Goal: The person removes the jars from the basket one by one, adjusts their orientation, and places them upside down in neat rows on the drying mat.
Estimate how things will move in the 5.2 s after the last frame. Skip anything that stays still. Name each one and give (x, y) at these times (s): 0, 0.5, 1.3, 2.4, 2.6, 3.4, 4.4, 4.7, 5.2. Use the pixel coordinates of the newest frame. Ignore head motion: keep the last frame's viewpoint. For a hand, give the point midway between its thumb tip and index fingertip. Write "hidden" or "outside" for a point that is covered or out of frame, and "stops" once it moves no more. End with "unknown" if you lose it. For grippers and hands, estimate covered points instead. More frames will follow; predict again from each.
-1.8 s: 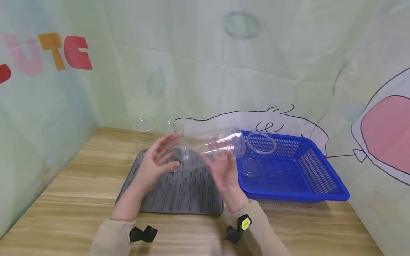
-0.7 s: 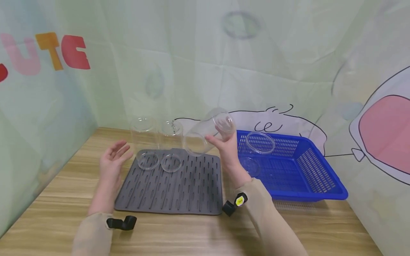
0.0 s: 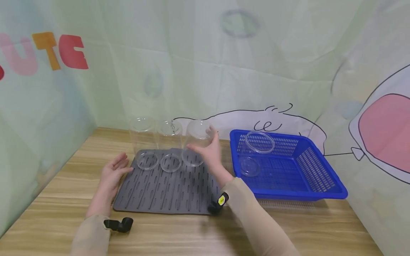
right hand: (193, 135) (191, 140) (190, 141) (223, 123) (243, 123) (272, 134) (255, 148) (251, 149) (249, 148)

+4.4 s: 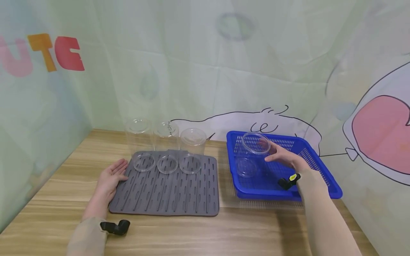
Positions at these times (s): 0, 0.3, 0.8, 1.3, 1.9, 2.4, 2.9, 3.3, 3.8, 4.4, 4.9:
large clear plastic jar: (251, 154) (251, 154) (251, 154) (251, 152) (257, 142) (260, 133) (249, 120) (233, 128) (226, 139) (222, 141) (219, 138)
left hand: (120, 167) (120, 167) (120, 168) (120, 166) (112, 153) (110, 125) (154, 117) (182, 128) (198, 135) (199, 138) (194, 134)
right hand: (252, 149) (247, 150) (246, 149) (248, 147) (253, 137) (253, 126) (242, 120) (224, 128) (209, 140) (205, 143) (216, 137)

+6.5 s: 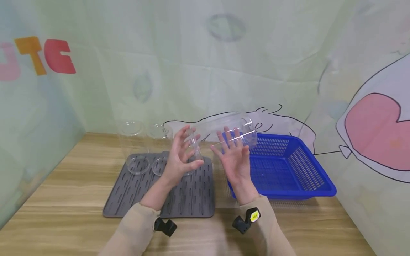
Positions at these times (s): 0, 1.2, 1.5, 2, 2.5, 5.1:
large clear plastic jar: (223, 134) (210, 134) (197, 140) (175, 149) (149, 169) (128, 180)
left hand: (189, 141) (136, 127) (110, 129) (108, 146) (110, 162) (109, 166)
right hand: (232, 136) (223, 129) (209, 130) (180, 140) (148, 159) (136, 167)

